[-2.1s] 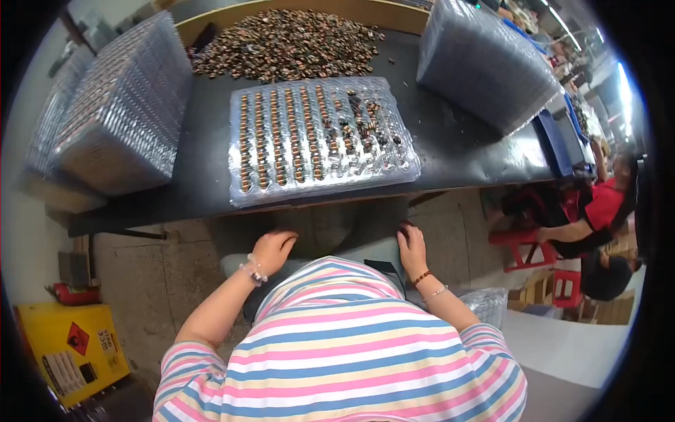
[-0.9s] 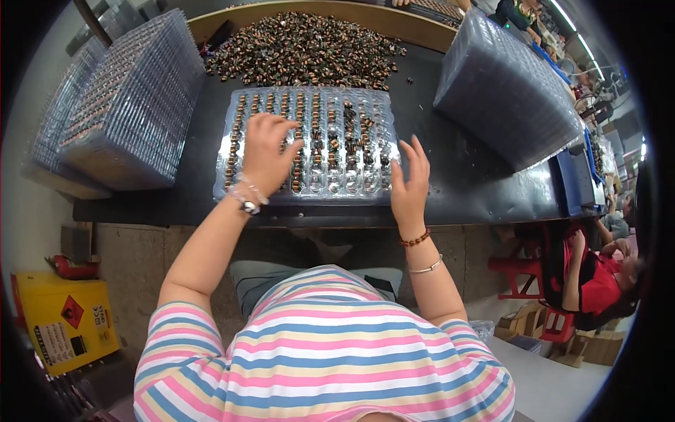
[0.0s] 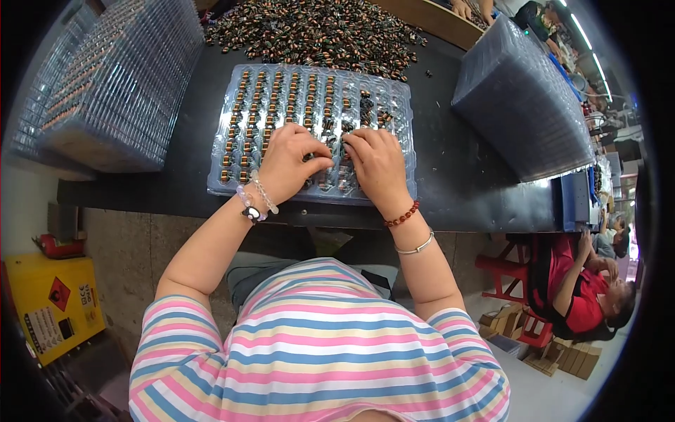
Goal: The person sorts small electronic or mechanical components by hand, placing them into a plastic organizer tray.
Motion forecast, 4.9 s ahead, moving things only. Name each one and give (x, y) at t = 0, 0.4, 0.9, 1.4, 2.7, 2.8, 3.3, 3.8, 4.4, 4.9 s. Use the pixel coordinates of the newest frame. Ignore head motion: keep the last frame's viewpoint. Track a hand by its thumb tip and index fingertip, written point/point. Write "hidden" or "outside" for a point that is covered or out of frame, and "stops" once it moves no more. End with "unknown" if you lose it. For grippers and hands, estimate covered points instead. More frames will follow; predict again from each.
left hand: (326, 163)/(324, 155) (319, 159)/(317, 157) (303, 128)/(304, 122) (297, 127)/(296, 122) (300, 117)/(303, 107) (296, 111)/(298, 104) (291, 97)/(297, 92) (291, 94)/(298, 88) (288, 90)/(290, 86) (329, 94)/(327, 89)
right hand: (350, 147)/(348, 138) (373, 150)/(371, 137) (360, 133)/(353, 128) (356, 139)/(351, 135) (371, 147)/(365, 131) (370, 144)/(363, 133) (365, 135)/(358, 126) (363, 135)/(358, 131) (368, 135)/(362, 130) (393, 145)/(389, 135)

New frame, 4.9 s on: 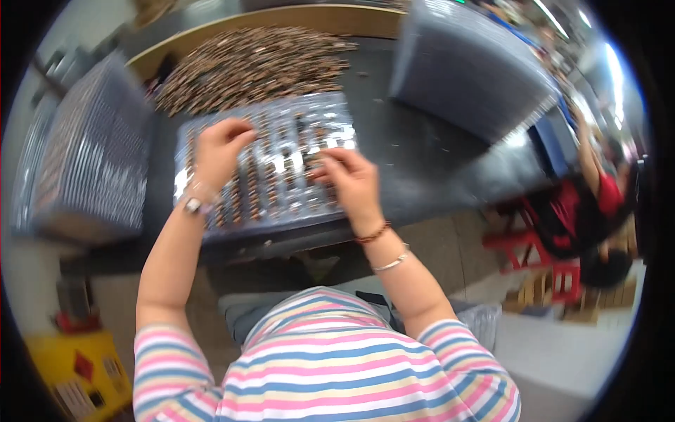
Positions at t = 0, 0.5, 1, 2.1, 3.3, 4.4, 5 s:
left hand: (252, 135)/(251, 130) (258, 162)/(255, 158) (277, 160)/(276, 152) (265, 193)/(265, 183) (260, 184)/(268, 176) (243, 191)/(240, 187) (240, 189)/(242, 184)
right hand: (325, 159)/(319, 151) (315, 163)/(309, 156) (314, 164)/(308, 157) (293, 194)/(289, 185) (307, 186)/(299, 175) (288, 194)/(290, 187) (290, 198)/(293, 192)

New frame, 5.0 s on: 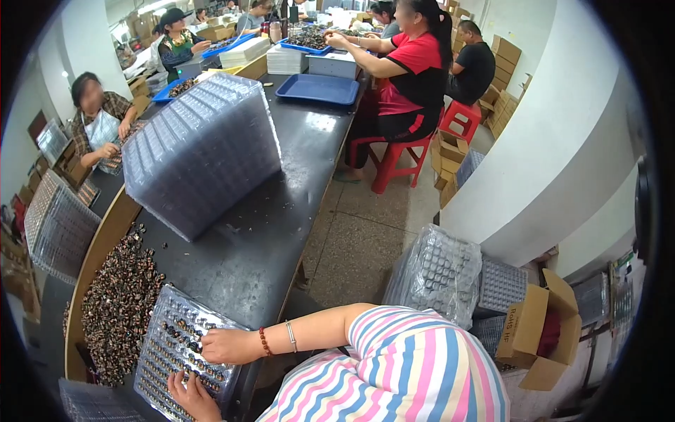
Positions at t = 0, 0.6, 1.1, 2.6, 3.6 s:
left hand: (195, 382)/(192, 378) (201, 357)/(195, 352) (191, 355)/(194, 353) (163, 326)/(160, 325) (174, 324)/(172, 319)
right hand: (219, 361)/(216, 357) (208, 349)/(205, 342) (220, 356)/(214, 353) (227, 340)/(221, 337) (175, 295)/(174, 293)

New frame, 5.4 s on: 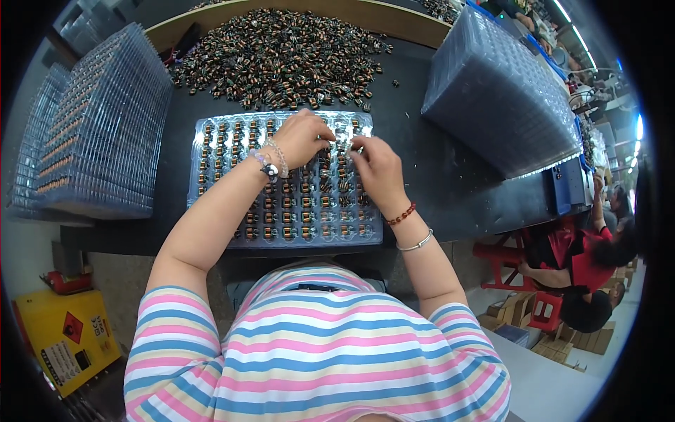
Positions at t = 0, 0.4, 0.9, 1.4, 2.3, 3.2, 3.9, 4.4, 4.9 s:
left hand: (325, 146)/(327, 142) (328, 133)/(329, 130) (316, 125)/(310, 122) (317, 144)/(317, 135) (322, 136)/(322, 132) (304, 134)/(302, 133) (325, 180)/(330, 168) (325, 142)/(326, 137) (320, 145)/(323, 144)
right hand: (350, 156)/(349, 147) (342, 120)/(345, 118) (328, 157)/(327, 147) (356, 135)/(353, 131) (360, 131)/(362, 129) (343, 144)/(340, 133) (347, 125)/(353, 124) (342, 148)/(343, 143) (343, 146)/(345, 142)

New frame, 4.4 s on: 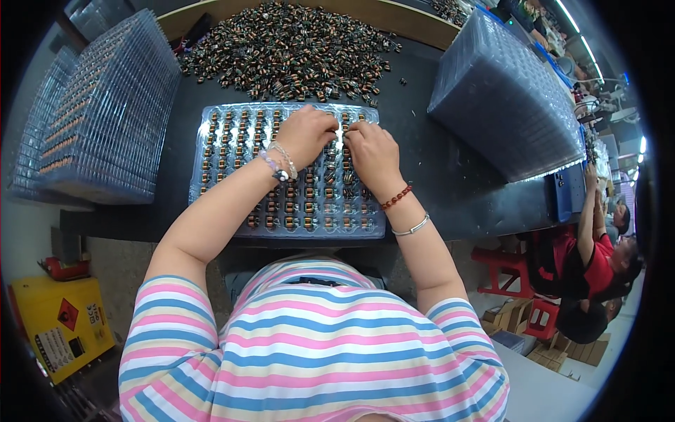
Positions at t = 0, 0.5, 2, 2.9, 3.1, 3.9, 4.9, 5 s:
left hand: (331, 135)/(333, 131) (327, 138)/(329, 137) (329, 151)/(331, 149) (325, 142)/(325, 132) (324, 146)/(324, 137) (313, 150)/(312, 147) (306, 150)/(315, 138) (299, 142)/(308, 129)
right hand: (348, 142)/(349, 137) (349, 140)/(351, 136) (347, 175)/(348, 168) (378, 139)/(377, 131) (373, 142)/(371, 133) (352, 170)/(348, 161) (331, 194)/(331, 188) (329, 191)/(329, 186)

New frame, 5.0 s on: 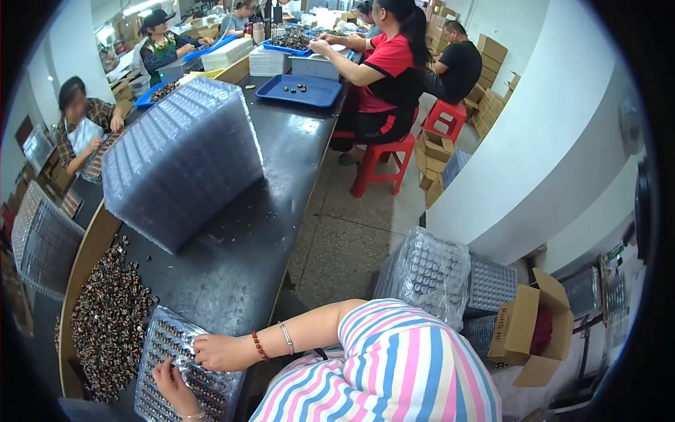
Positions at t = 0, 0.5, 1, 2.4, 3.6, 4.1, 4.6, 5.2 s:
left hand: (174, 371)/(165, 361) (163, 379)/(163, 372) (179, 359)/(175, 357) (203, 370)/(196, 364) (210, 360)/(207, 358) (198, 360)/(195, 356) (188, 377)/(184, 376) (189, 380)/(190, 378)
right hand: (214, 368)/(211, 365) (214, 373)/(213, 374) (207, 340)/(201, 338) (219, 350)/(211, 349) (195, 330)/(195, 325) (199, 318)/(195, 313) (203, 318)/(199, 314) (182, 299)/(172, 289)

